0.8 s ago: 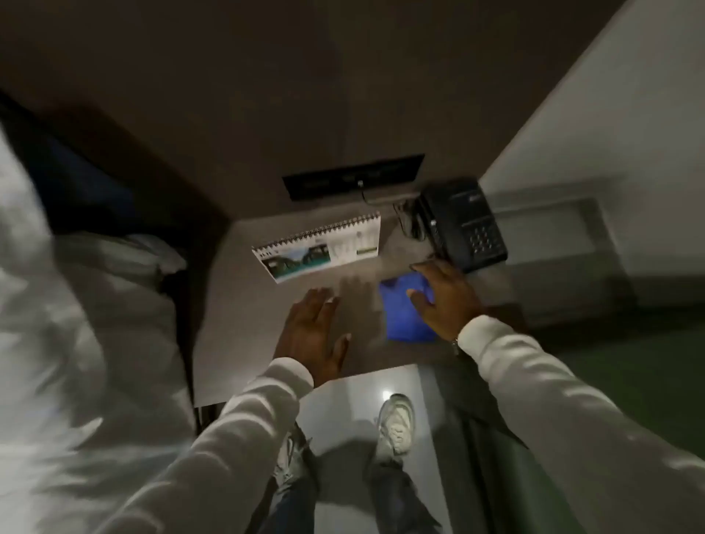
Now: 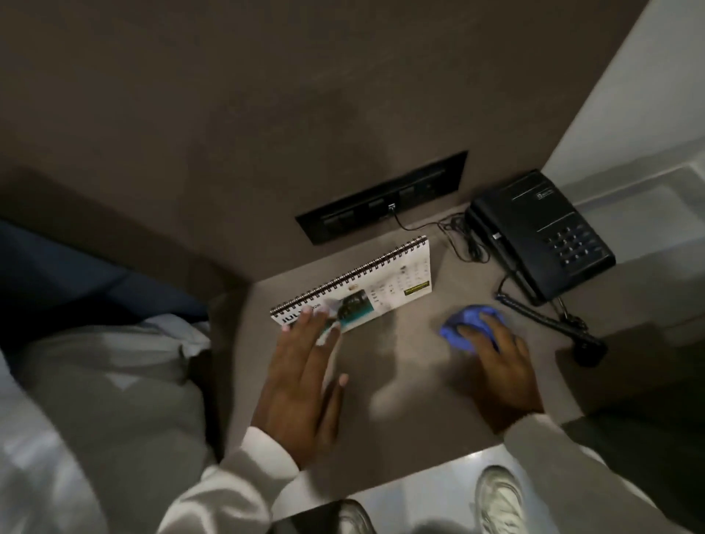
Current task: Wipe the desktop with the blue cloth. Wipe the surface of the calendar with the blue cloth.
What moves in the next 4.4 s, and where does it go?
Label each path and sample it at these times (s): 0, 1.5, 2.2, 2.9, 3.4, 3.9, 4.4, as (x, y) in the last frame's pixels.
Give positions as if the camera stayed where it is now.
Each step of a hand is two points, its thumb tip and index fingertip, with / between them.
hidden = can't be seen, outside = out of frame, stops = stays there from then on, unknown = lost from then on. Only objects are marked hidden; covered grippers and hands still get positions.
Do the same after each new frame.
blue cloth: (471, 328) (363, 314) (385, 308) (392, 296) (395, 302) (385, 322) (369, 333)
left hand: (343, 374)/(338, 326) (329, 334)/(358, 256) (332, 325)/(363, 262) stops
right hand: (456, 352)/(464, 329) (345, 325)/(357, 294) (388, 309)/(398, 282) (388, 299)/(397, 271) (397, 295)/(407, 267) (390, 315)/(407, 292) (376, 331)/(391, 306)

